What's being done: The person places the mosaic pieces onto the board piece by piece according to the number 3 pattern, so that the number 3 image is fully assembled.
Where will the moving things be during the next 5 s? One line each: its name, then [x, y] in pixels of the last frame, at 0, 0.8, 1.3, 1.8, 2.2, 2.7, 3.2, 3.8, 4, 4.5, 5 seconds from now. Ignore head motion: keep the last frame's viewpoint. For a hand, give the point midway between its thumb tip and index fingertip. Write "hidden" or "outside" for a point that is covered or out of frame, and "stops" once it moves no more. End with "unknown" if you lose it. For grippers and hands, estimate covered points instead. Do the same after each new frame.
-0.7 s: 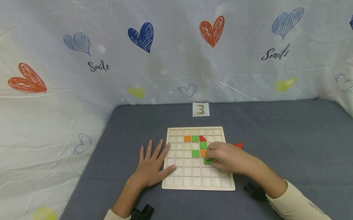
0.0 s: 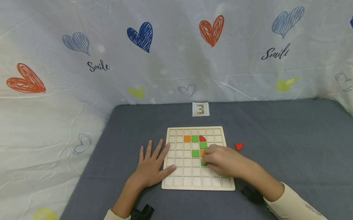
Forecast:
red quarter-circle tile: [239, 146] [239, 146] [239, 146] [239, 147] [239, 148] [239, 148] [239, 146] [238, 147] [228, 156] [211, 171] [208, 172]
right hand: [207, 165] [233, 159] [234, 160] [238, 151] [236, 152] [237, 150] [234, 146] [233, 150] [225, 158] [211, 174] [204, 176]

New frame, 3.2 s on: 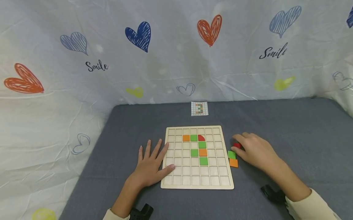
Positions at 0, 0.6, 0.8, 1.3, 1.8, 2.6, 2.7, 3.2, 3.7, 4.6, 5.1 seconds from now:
red quarter-circle tile: [237, 145] [236, 146] [227, 155] [210, 170] [207, 171] [202, 172] [203, 172] stops
green square tile: [232, 155] [232, 155] [232, 155] [232, 155] [232, 155] [232, 155] [232, 155] [230, 154] [231, 156] [232, 155] [218, 166]
right hand: [232, 145] [232, 149] [224, 157] [209, 174] [202, 175] [204, 175] [202, 173] [227, 156] [233, 158] [232, 156] [219, 167]

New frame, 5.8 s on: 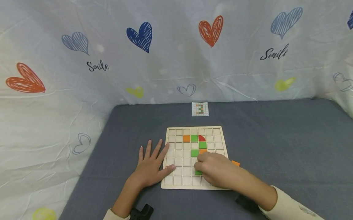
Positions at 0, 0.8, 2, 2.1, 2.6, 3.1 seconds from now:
orange square tile: [236, 164] [236, 164] [235, 167] [236, 167] [220, 168] [198, 172]
right hand: [203, 172] [200, 174] [231, 169] [231, 169] [216, 169] [198, 174]

